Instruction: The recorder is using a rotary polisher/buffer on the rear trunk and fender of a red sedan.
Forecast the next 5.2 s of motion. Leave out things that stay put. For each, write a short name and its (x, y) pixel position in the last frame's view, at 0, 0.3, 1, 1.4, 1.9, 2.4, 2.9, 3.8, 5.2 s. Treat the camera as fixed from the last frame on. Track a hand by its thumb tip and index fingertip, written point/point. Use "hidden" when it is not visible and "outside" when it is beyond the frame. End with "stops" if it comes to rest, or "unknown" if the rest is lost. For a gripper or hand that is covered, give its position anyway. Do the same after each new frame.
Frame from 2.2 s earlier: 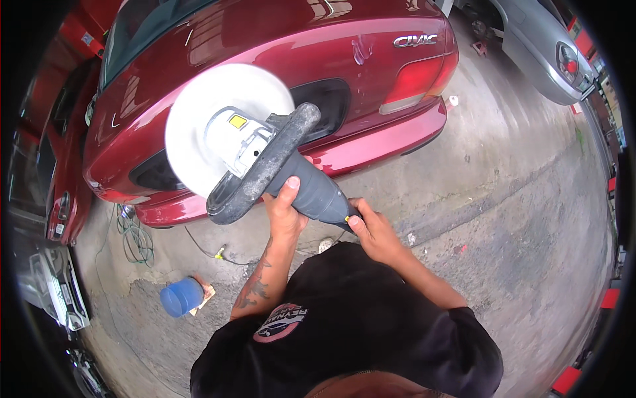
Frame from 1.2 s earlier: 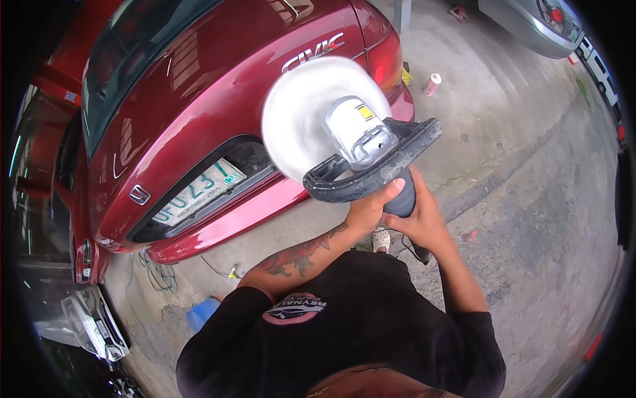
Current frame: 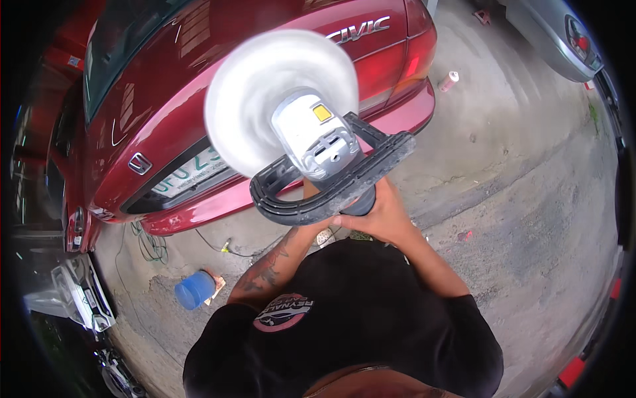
grey rotary polisher with white pad: (316, 141) (369, 168) (364, 176) (378, 161) (395, 162) (418, 156) (366, 173) (297, 197) (251, 215)
left hand: (354, 189)/(349, 164) (405, 205)/(392, 179) (397, 183)/(393, 173) (407, 181)/(397, 167) (425, 180)/(417, 170) (443, 177)/(433, 165) (401, 180)/(396, 173) (325, 196)/(323, 188) (269, 209)/(271, 201)
right hand: (337, 220)/(355, 159) (389, 222)/(397, 186) (401, 205)/(393, 162) (407, 200)/(404, 157) (418, 205)/(423, 168) (433, 200)/(441, 163) (403, 205)/(395, 165) (339, 217)/(320, 181) (288, 225)/(266, 196)

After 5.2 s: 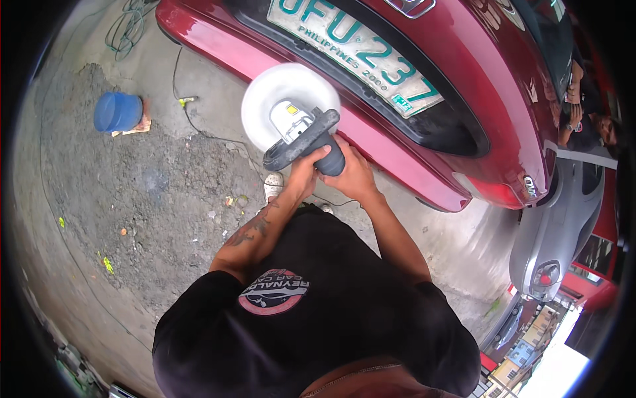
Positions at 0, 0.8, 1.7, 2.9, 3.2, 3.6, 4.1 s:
grey rotary polisher with white pad: (296, 125) (368, 175) (404, 199) (418, 213) (428, 219) (413, 207) (388, 189)
left hand: (325, 143)/(322, 134) (387, 196)/(384, 187) (418, 224)/(414, 203) (424, 243)/(422, 227) (430, 248)/(426, 230) (422, 232)/(416, 218) (405, 209)/(395, 196)
right hand: (324, 174)/(336, 131) (381, 216)/(398, 184) (415, 237)/(435, 211) (404, 244)/(426, 228) (407, 250)/(429, 237) (406, 243)/(428, 222) (398, 228)/(414, 200)

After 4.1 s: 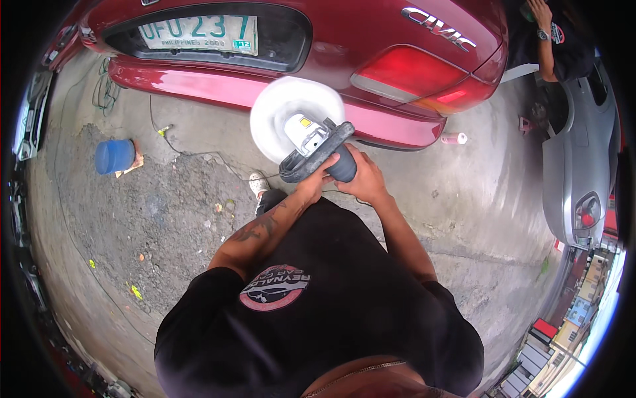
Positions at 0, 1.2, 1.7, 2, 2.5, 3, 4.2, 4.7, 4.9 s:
grey rotary polisher with white pad: (310, 138) (264, 84) (156, 66) (146, 41) (287, 64) (154, 78) (118, 46) (212, 63) (186, 33)
left hand: (335, 154)/(332, 147) (293, 117)/(282, 99) (173, 80)/(174, 72) (173, 67)/(166, 55) (280, 120)/(285, 87) (169, 92)/(190, 77) (103, 42)/(141, 24) (218, 106)/(267, 82) (171, 66)/(249, 39)
right hand: (340, 180)/(347, 142) (293, 147)/(318, 96) (191, 128)/(200, 67) (161, 101)/(180, 47) (249, 141)/(275, 115) (183, 130)/(190, 66) (122, 99)/(146, 25) (225, 160)/(255, 74) (206, 128)/(211, 35)

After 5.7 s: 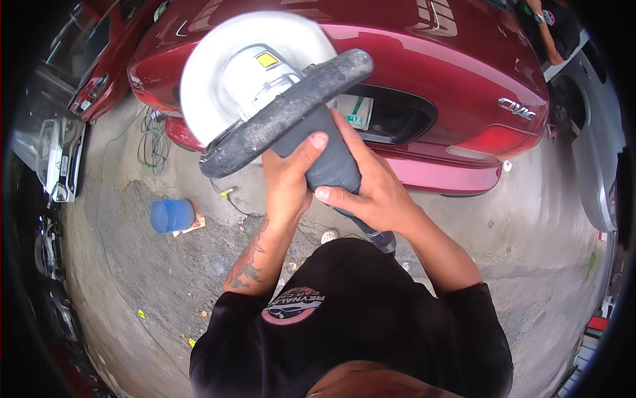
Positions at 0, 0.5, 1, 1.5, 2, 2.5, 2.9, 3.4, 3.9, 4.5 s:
grey rotary polisher with white pad: (280, 104) (334, 124) (420, 146) (513, 186) (559, 169) (505, 154) (556, 165) (554, 149) (538, 143) (466, 176)
left hand: (320, 132)/(309, 108) (372, 170)/(365, 141) (439, 199)/(435, 180) (517, 228)/(512, 215) (567, 190)/(561, 185) (510, 174)/(497, 154) (566, 186)/(559, 175) (564, 160)/(551, 154) (542, 160)/(524, 145) (472, 213)/(462, 187)
right hand: (320, 188)/(341, 106) (351, 209)/(382, 147) (426, 220)/(460, 176) (492, 240)/(509, 218) (556, 211)/(553, 190) (504, 228)/(515, 172) (554, 209)/(555, 179) (552, 191)/(547, 161) (523, 199)/(531, 163) (466, 245)/(489, 196)

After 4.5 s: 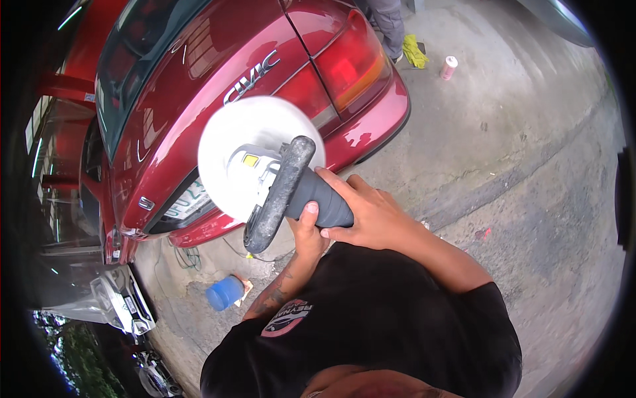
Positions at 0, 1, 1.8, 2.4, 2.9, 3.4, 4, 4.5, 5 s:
grey rotary polisher with white pad: (273, 179) (222, 202) (300, 187) (321, 173) (309, 186) (283, 199) (264, 202) (181, 194) (243, 168)
left hand: (308, 201)/(310, 172) (265, 217)/(261, 201) (315, 216)/(301, 197) (335, 202)/(313, 170) (323, 215)/(303, 185) (293, 228)/(279, 208) (272, 234)/(264, 219) (204, 232)/(194, 208) (248, 215)/(244, 190)
right hand: (331, 231)/(324, 167) (272, 236)/(270, 188) (286, 219)/(293, 203) (306, 208)/(307, 191) (295, 225)/(295, 204) (271, 233)/(274, 215) (250, 244)/(252, 228) (208, 243)/(219, 206) (249, 229)/(266, 194)

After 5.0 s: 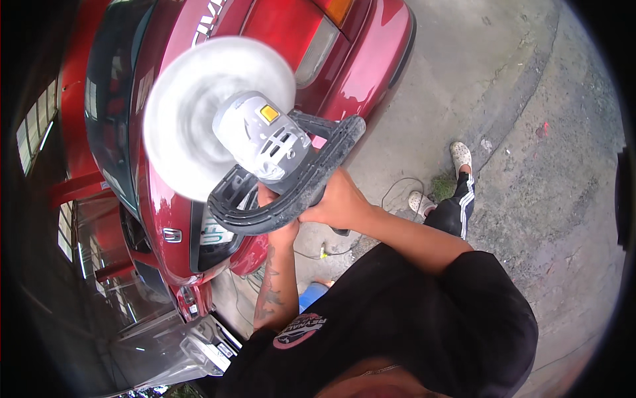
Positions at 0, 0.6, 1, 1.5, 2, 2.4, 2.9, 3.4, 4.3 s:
grey rotary polisher with white pad: (260, 141) (360, 86) (387, 110) (355, 170) (300, 232) (345, 183) (380, 108) (297, 132) (250, 234)
left hand: (291, 194)/(276, 171) (387, 125)/(359, 107) (425, 134)/(415, 124) (385, 167)/(375, 162) (310, 220)/(314, 215) (369, 182)/(363, 174) (418, 130)/(411, 117) (353, 157)/(323, 135) (276, 240)/(270, 219)
right hand: (299, 210)/(302, 159) (360, 147)/(362, 129) (407, 162)/(412, 134) (396, 187)/(377, 150) (336, 234)/(316, 206) (389, 198)/(371, 162) (424, 153)/(417, 103) (350, 188)/(342, 131) (306, 251)/(262, 214)

